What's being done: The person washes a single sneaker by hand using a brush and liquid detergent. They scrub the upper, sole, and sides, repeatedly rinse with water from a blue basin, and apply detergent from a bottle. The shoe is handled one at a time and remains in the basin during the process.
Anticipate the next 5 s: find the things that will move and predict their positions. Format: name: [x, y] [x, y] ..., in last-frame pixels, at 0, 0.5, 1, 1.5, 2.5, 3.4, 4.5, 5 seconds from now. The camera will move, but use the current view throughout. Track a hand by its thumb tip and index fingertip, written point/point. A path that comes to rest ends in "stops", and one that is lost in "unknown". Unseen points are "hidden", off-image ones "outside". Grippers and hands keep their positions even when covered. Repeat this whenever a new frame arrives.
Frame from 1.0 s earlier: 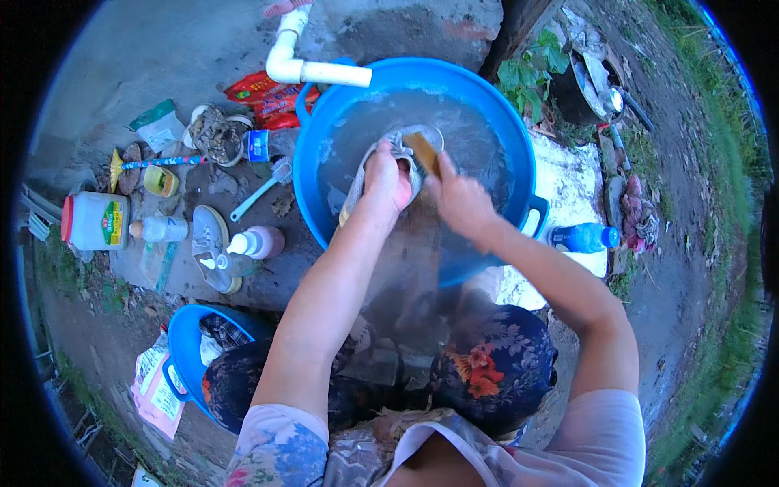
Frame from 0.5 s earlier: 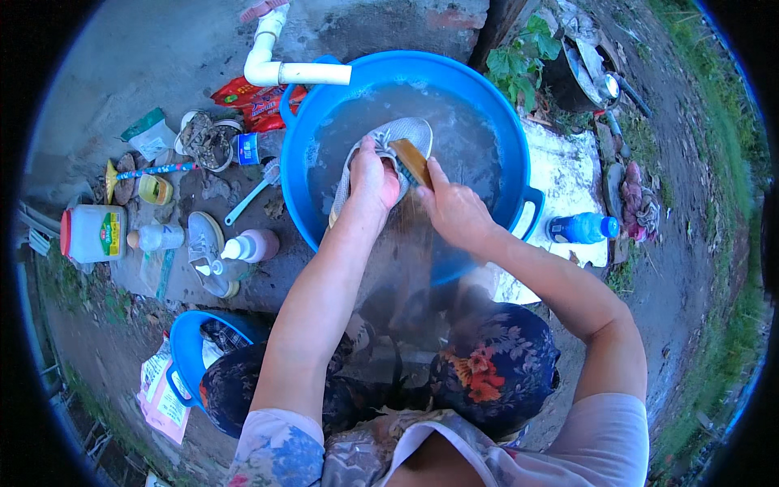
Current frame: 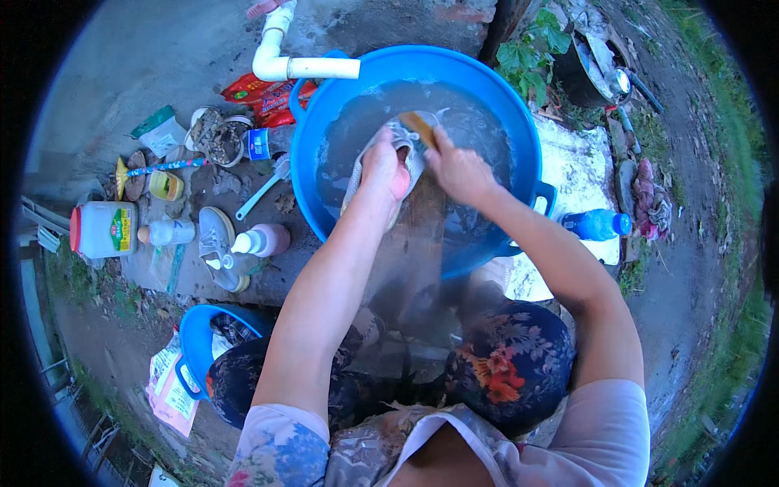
gray mesh sneaker: [387, 161] [355, 148] [360, 144] [362, 150] [365, 137] [440, 170] [435, 158] [472, 155]
wooden scrub brush: [422, 131] [374, 127] [434, 109] [376, 129] [379, 129] [389, 95] [482, 130] [477, 67]
left hand: [382, 125]/[399, 124] [397, 155]/[392, 140] [396, 143]/[397, 137] [405, 153]/[396, 133] [350, 128]/[380, 119] [412, 136]/[411, 120] [356, 121]/[408, 108] [458, 125]/[454, 111]
right hand: [427, 155]/[441, 138] [389, 153]/[404, 115] [428, 123]/[442, 112] [399, 152]/[408, 116] [394, 151]/[407, 126] [411, 117]/[412, 86] [467, 120]/[477, 121] [478, 101]/[494, 69]

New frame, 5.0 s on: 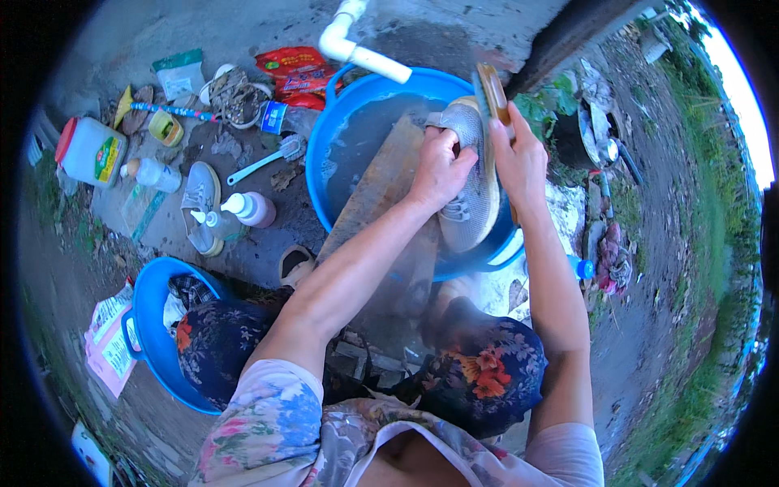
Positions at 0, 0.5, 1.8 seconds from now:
gray mesh sneaker: [469, 177] [404, 134] [377, 171]
wooden scrub brush: [495, 103] [461, 203] [455, 176]
left hand: [464, 147]/[462, 135] [448, 157]/[454, 136] [438, 168]/[430, 166]
right hand: [489, 131]/[507, 109] [454, 172]/[460, 175] [456, 170]/[455, 164]

